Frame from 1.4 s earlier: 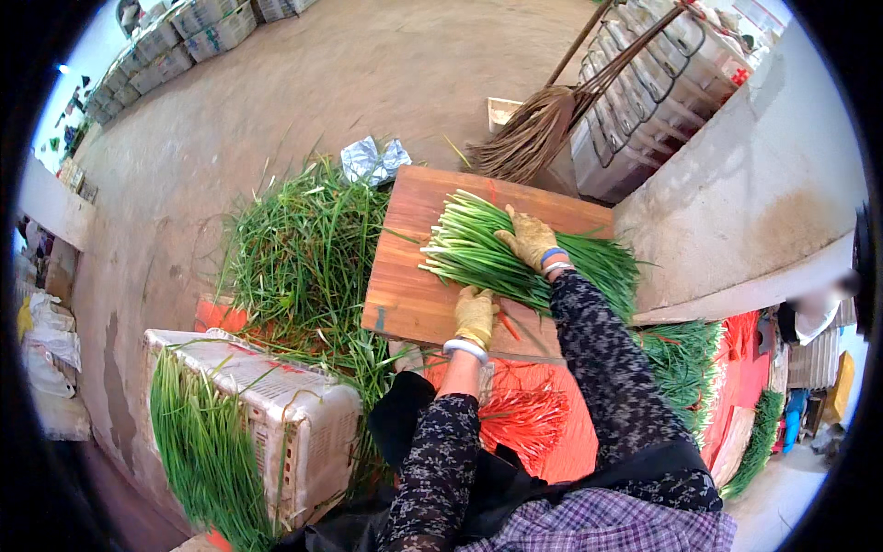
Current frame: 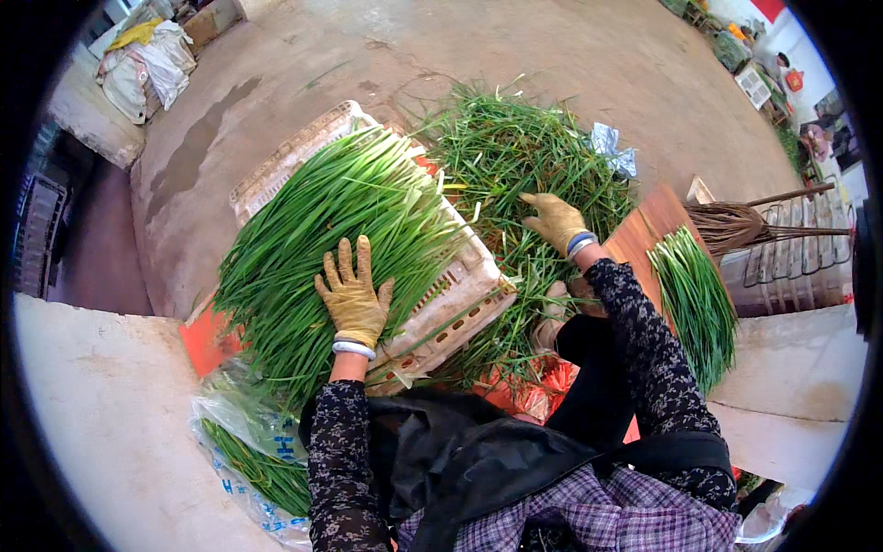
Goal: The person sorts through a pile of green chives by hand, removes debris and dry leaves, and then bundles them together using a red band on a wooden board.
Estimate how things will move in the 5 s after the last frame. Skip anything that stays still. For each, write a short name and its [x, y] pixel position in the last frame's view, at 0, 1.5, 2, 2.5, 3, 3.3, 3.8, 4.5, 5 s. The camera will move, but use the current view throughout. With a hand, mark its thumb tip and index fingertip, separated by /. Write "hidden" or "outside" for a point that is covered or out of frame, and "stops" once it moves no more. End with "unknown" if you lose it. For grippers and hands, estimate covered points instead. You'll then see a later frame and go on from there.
bunch of green chives: hidden [423, 283] [502, 264] [531, 347] [485, 352] [431, 420] [395, 398] [346, 403] [373, 374]
left hand: [390, 279]/[363, 236] [444, 267]/[430, 213] [535, 205]/[534, 177] [507, 230]/[528, 217] [523, 318]/[521, 299] [453, 362]/[465, 348] [393, 305]/[391, 284] [325, 305]/[328, 292] [371, 276]/[379, 271]
right hand: [524, 218]/[523, 198] [453, 201]/[436, 188] [561, 233]/[531, 189] [569, 304]/[548, 279] [536, 308]/[545, 295] [549, 268]/[546, 252] [477, 209]/[480, 203] [472, 266]/[463, 248] [459, 233]/[456, 221]

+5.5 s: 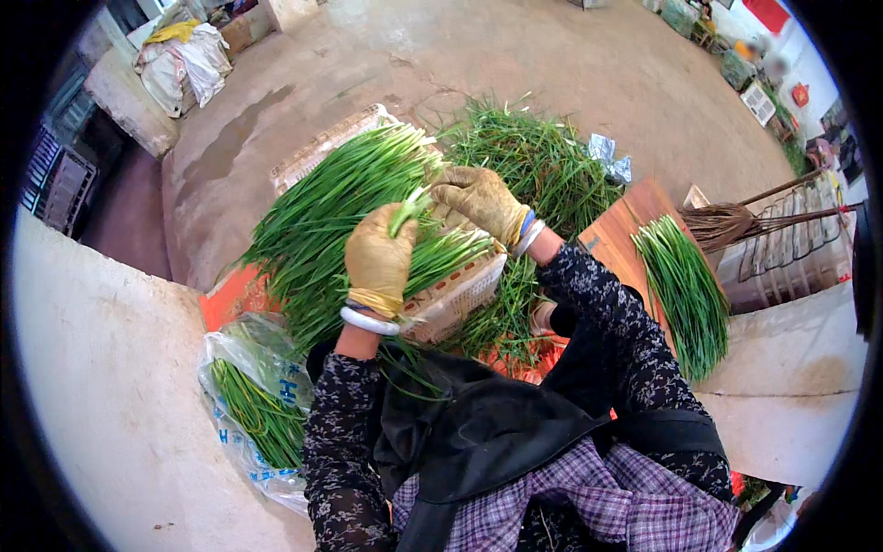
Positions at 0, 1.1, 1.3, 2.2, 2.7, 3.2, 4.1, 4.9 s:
bunch of green chives: [400, 276] [420, 233] [404, 249] [376, 332] [376, 328] [363, 310] [307, 235] [449, 289]
left hand: [411, 218]/[400, 207] [440, 148]/[443, 130] [426, 175]/[425, 166] [354, 244]/[369, 250] [360, 251]/[366, 257] [348, 201]/[362, 201] [231, 88]/[268, 88] [471, 221]/[471, 203]
right hand: [441, 196]/[435, 197] [433, 199]/[428, 178] [450, 196]/[451, 183] [478, 238]/[475, 231] [459, 208]/[457, 202] [472, 138]/[470, 136] [468, 330]/[464, 310] [480, 198]/[478, 157]

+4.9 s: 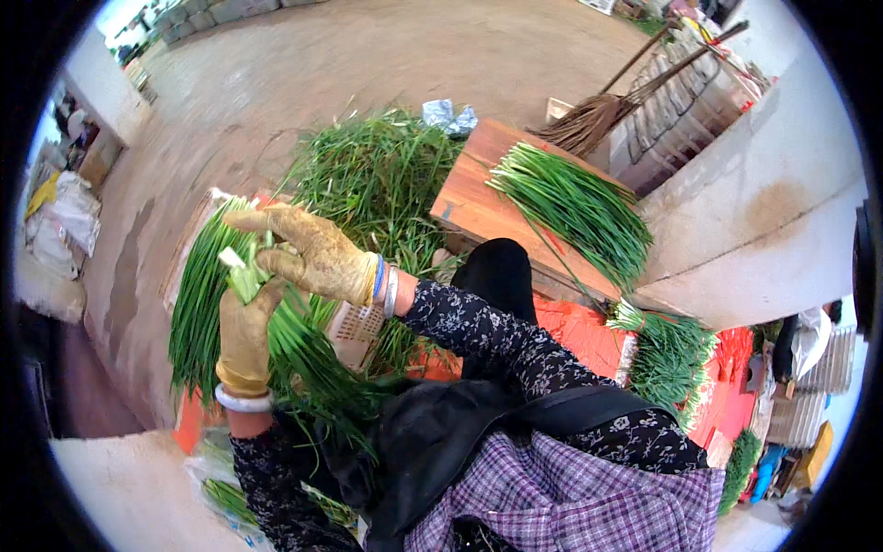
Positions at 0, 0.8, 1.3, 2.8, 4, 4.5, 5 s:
bunch of green chives: [297, 345] [287, 390] [281, 378] [340, 311] [342, 362] [330, 367] [311, 371]
left hand: [282, 278]/[281, 258] [217, 354]/[227, 351] [242, 327]/[237, 318] [339, 240]/[345, 220] [291, 336]/[294, 329] [280, 343]/[287, 339] [277, 323]/[269, 317]
right hand: [268, 259]/[247, 225] [343, 270]/[332, 266] [299, 277]/[295, 275] [416, 199]/[402, 196] [370, 231]/[355, 223] [328, 262]/[324, 258] [298, 281]/[289, 277]

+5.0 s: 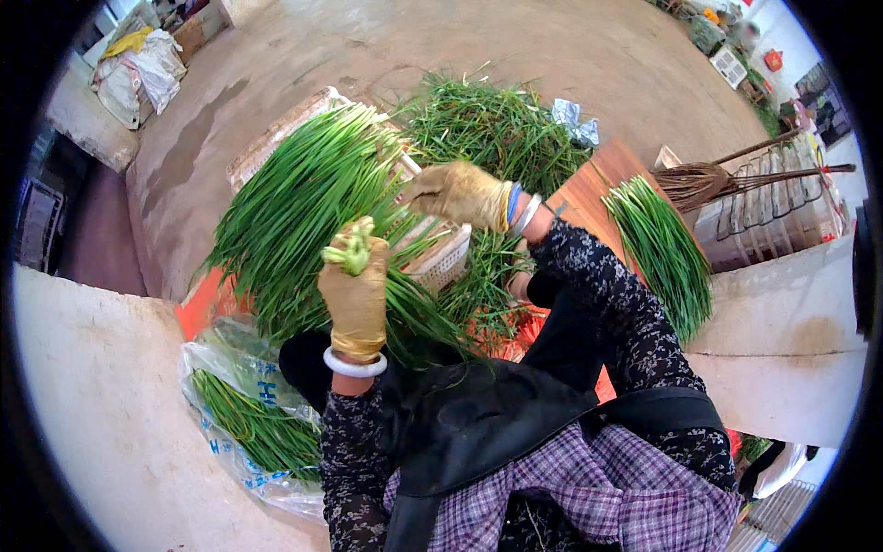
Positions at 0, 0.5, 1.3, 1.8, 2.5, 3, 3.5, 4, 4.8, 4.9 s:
bunch of green chives: [400, 304] [387, 308] [399, 295] [373, 309] [379, 338] [356, 344] [379, 328] [377, 317] [366, 324] [368, 324]
left hand: [384, 240]/[376, 231] [382, 260]/[378, 243] [399, 239]/[389, 221] [361, 266]/[361, 254] [375, 310]/[366, 297] [307, 299]/[311, 273] [333, 277]/[342, 267] [351, 267]/[355, 262] [344, 294]/[349, 285] [347, 294]/[350, 284]
right hand: [418, 208]/[407, 200] [472, 184]/[472, 181] [408, 222]/[403, 214] [460, 255]/[467, 251] [460, 257]/[459, 248] [448, 373]/[427, 342] [467, 251]/[465, 248] [431, 200]/[428, 199] [405, 167]/[398, 157] [406, 170]/[401, 163]

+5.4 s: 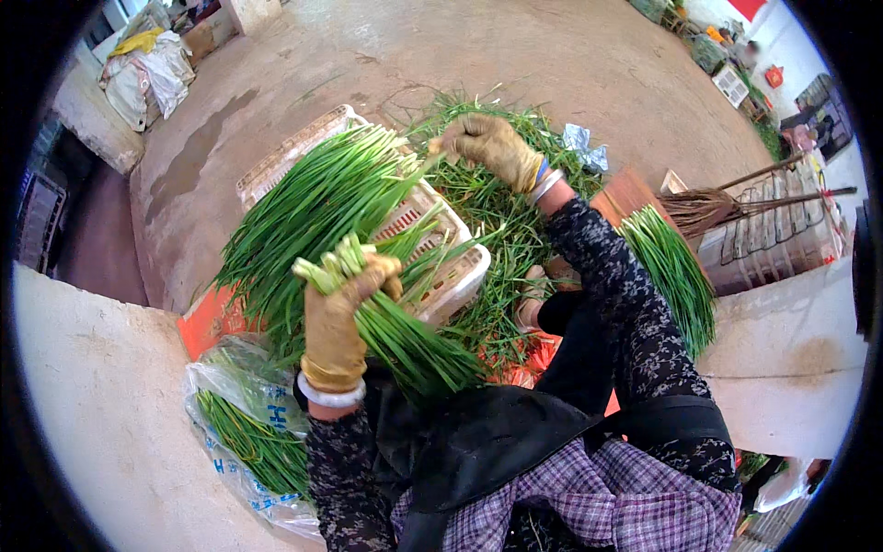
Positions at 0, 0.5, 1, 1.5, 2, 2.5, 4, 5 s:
bunch of green chives: [393, 324] [464, 225] [422, 344] [415, 358] [418, 296] [467, 290] [511, 329] [518, 325]
left hand: [379, 268]/[386, 266] [502, 67]/[502, 51] [401, 278]/[396, 257] [390, 313]/[390, 303] [415, 229]/[409, 210] [447, 192]/[442, 167] [490, 255]/[489, 230] [506, 262]/[503, 229]
right hand: [443, 152]/[441, 151] [532, 80]/[492, 21] [506, 261]/[504, 253] [434, 208]/[428, 201] [437, 194]/[423, 176] [475, 234]/[480, 221] [505, 288]/[504, 271] [533, 236]/[531, 223]

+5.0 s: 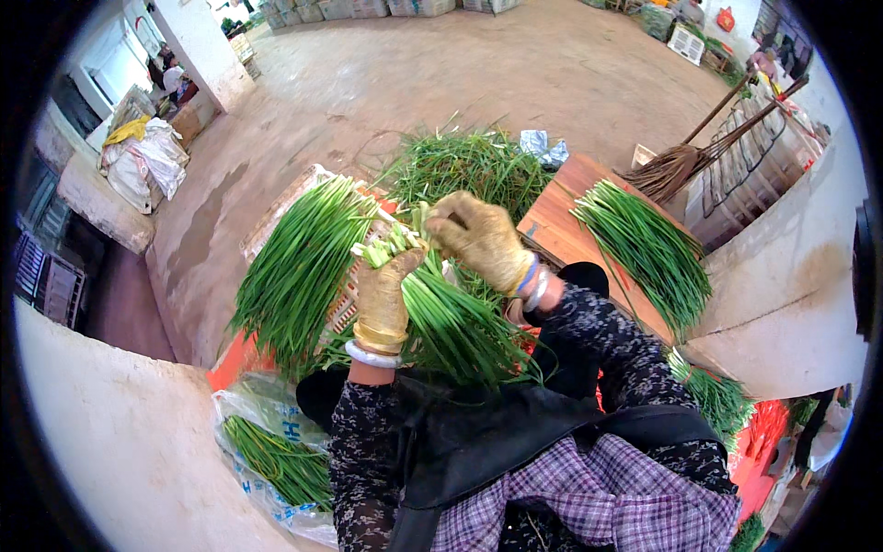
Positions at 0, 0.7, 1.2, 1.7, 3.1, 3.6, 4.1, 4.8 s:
bunch of green chives: [441, 304] [413, 309] [408, 302] [406, 320] [415, 336] [402, 314] [389, 296] [488, 252]
single chive stalk: hidden hidden hidden hidden [491, 266] [486, 244] [408, 275] hidden
left hand: [415, 253]/[411, 230] [387, 261]/[372, 226] [391, 249]/[387, 227] [349, 275]/[349, 255] [387, 311]/[391, 307] [381, 286]/[387, 287] [373, 245]/[377, 222] [503, 130]/[500, 131]
right hand: [434, 229]/[437, 220] [399, 252]/[400, 246] [418, 242]/[410, 251] [449, 188]/[432, 197] [477, 271]/[486, 264] [482, 250]/[478, 250] [433, 293]/[419, 289] [465, 231]/[443, 179]

